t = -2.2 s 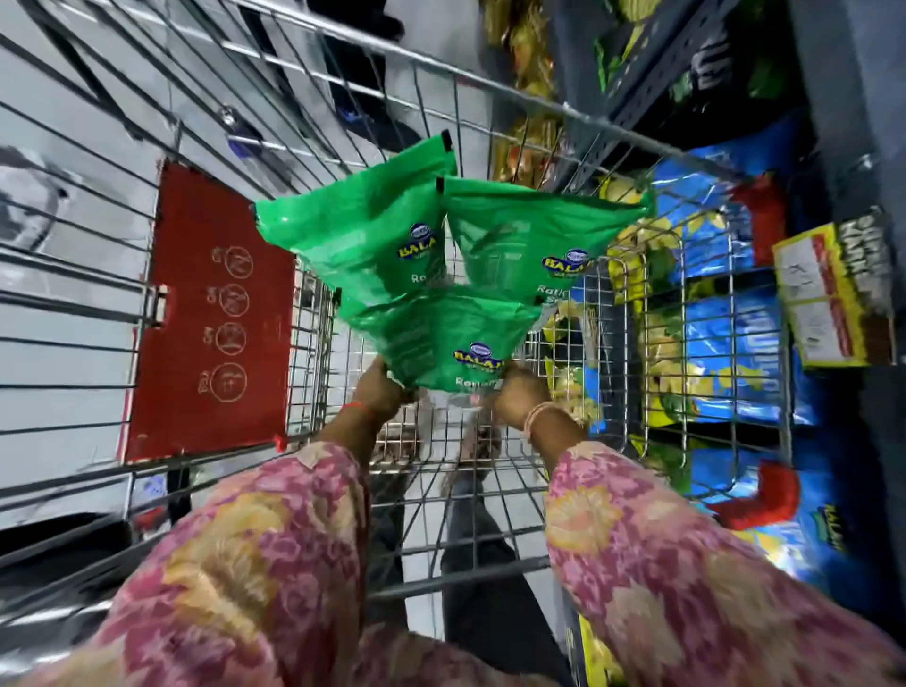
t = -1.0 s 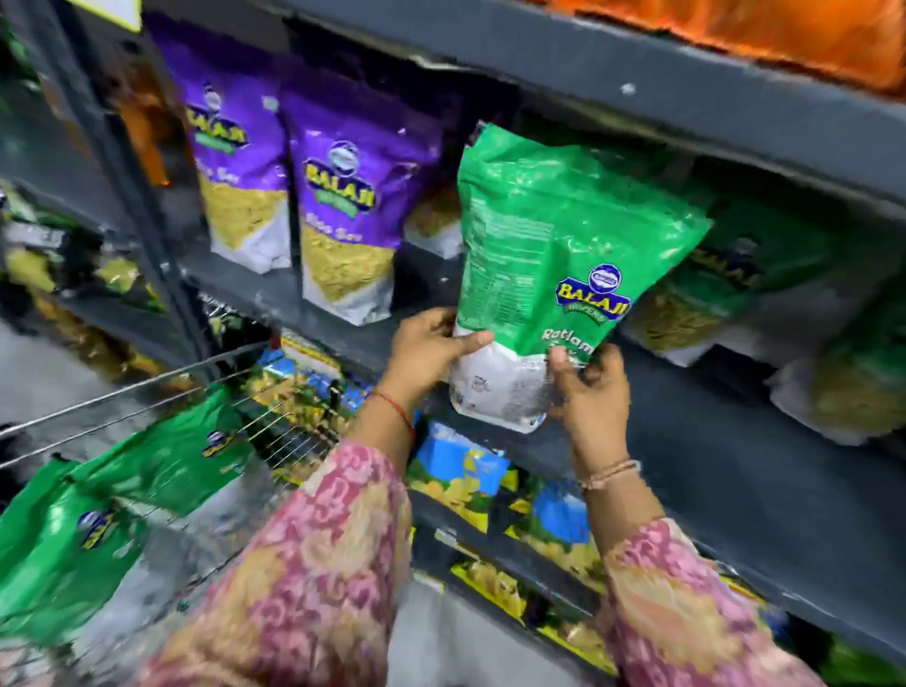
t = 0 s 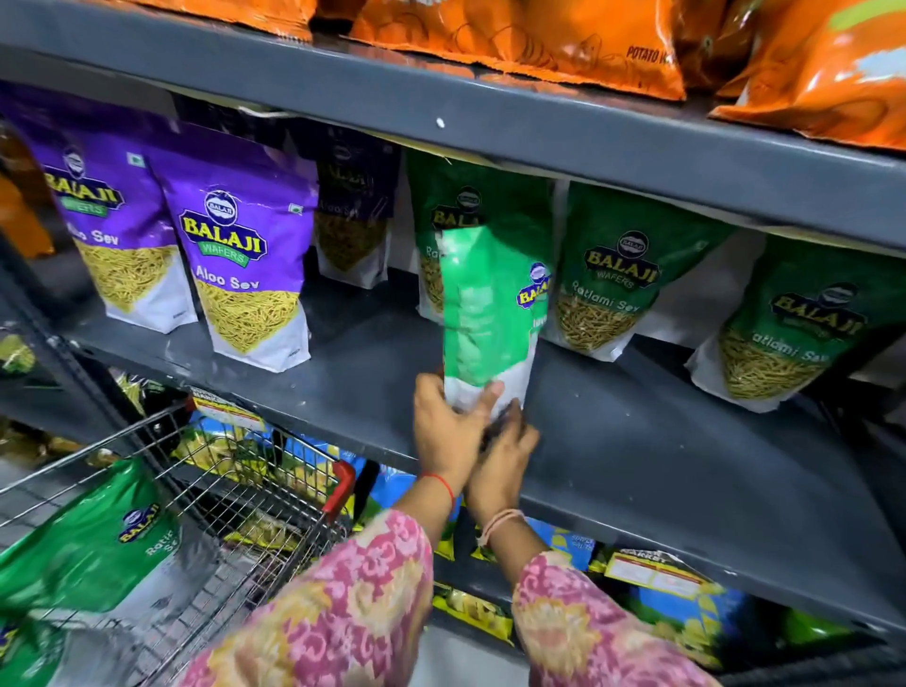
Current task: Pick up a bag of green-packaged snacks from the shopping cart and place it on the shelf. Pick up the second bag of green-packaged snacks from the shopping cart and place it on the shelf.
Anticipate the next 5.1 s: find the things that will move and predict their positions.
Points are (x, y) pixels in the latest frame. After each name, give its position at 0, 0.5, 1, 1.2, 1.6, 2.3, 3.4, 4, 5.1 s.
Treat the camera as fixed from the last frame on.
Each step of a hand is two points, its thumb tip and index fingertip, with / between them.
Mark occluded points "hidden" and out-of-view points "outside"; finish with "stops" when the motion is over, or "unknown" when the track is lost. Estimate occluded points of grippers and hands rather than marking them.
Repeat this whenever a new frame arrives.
green Balaji Ratlami Sev bag: (113, 552) (113, 552) (113, 552) (113, 552) (113, 552) (113, 552) (196, 379) (751, 425) (686, 370)
left hand: (497, 384)/(459, 396) (413, 358)/(430, 367) (425, 408)/(409, 390) (320, 469)/(292, 441) (90, 652)/(41, 674) (96, 597)/(83, 602) (98, 430)/(106, 414) (712, 540)/(644, 445) (672, 451)/(619, 415)
right hand: (475, 418)/(507, 401) (497, 432)/(505, 403) (486, 451)/(533, 418) (386, 487)/(432, 451) (151, 582)/(200, 503) (163, 546)/(186, 510) (271, 457)/(285, 447) (744, 482)/(753, 481) (623, 469)/(689, 453)

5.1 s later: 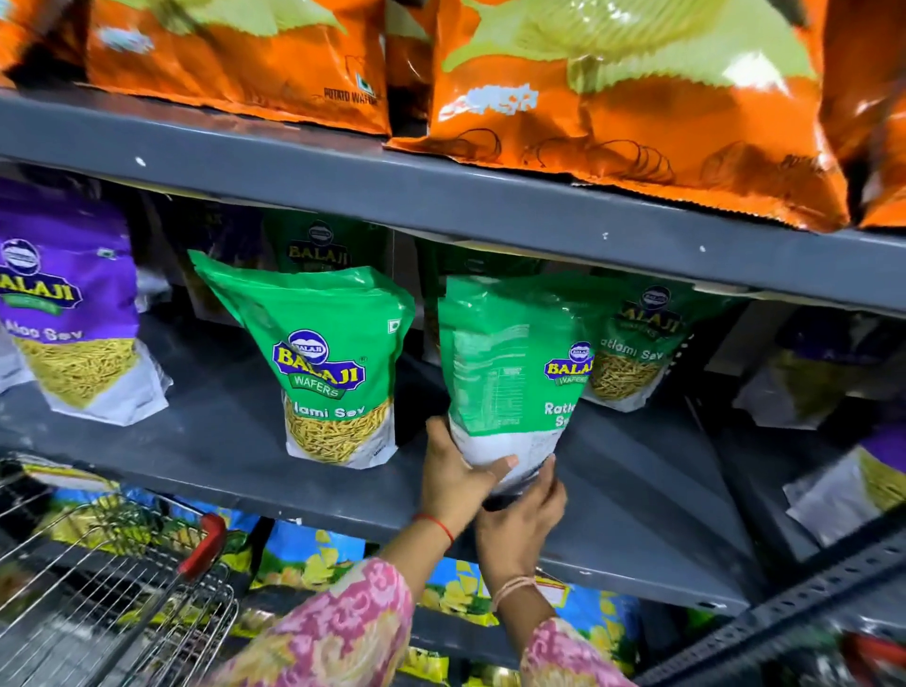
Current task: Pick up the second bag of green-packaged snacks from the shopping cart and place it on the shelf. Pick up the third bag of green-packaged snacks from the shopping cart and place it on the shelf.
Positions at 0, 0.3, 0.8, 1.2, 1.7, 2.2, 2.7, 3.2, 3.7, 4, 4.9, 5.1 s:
green Balaji Ratlami Sev bag: outside outside outside outside outside outside outside outside outside (236, 460) (673, 413) (666, 404)
left hand: (514, 459)/(463, 430) (481, 454)/(469, 456) unknown
right hand: (479, 483)/(542, 459) (463, 484)/(527, 430) (517, 489)/(523, 461) (515, 485)/(537, 466) (14, 649)/(94, 584) outside outside outside outside (225, 639)/(243, 568) (666, 514)/(673, 477) (658, 513)/(710, 500)

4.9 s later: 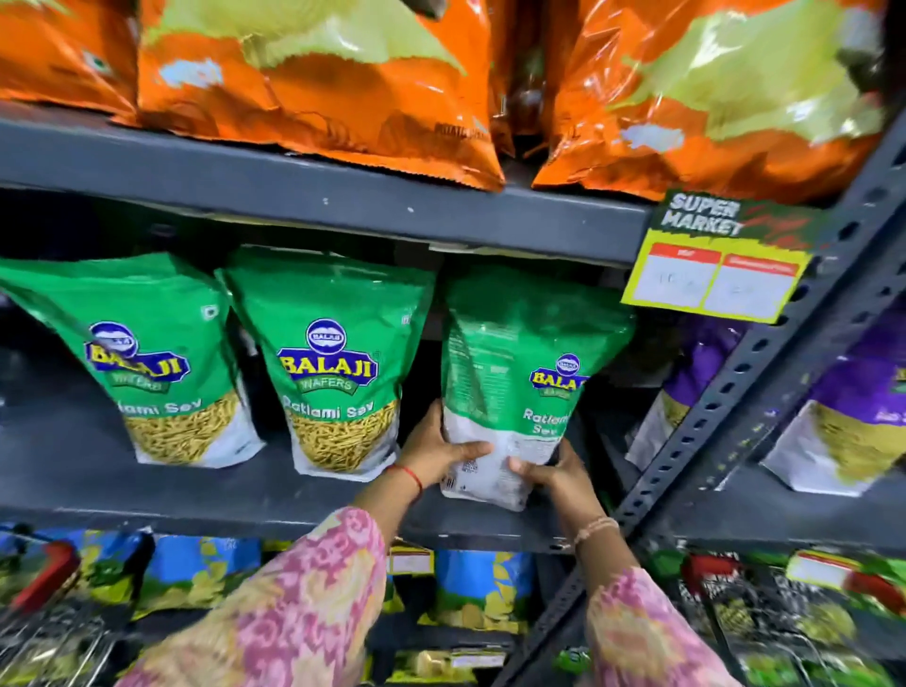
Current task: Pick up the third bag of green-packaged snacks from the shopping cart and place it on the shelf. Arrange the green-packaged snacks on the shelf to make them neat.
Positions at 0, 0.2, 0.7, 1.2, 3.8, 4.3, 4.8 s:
green Balaji Ratlami Sev bag: (333, 361) (333, 361) (333, 361) (333, 361) hidden (267, 368) (267, 368)
green Balaji Ratlami Sev bag: (521, 380) (517, 372) (517, 384) (519, 384) (516, 383) (516, 383) (536, 396)
left hand: (491, 446)/(460, 393) (495, 443)/(461, 397) (453, 418)/(466, 433) (448, 448)/(460, 462) unknown
right hand: (502, 468)/(517, 436) (503, 469)/(548, 452) (494, 483)/(522, 454) (532, 467)/(536, 452) unknown

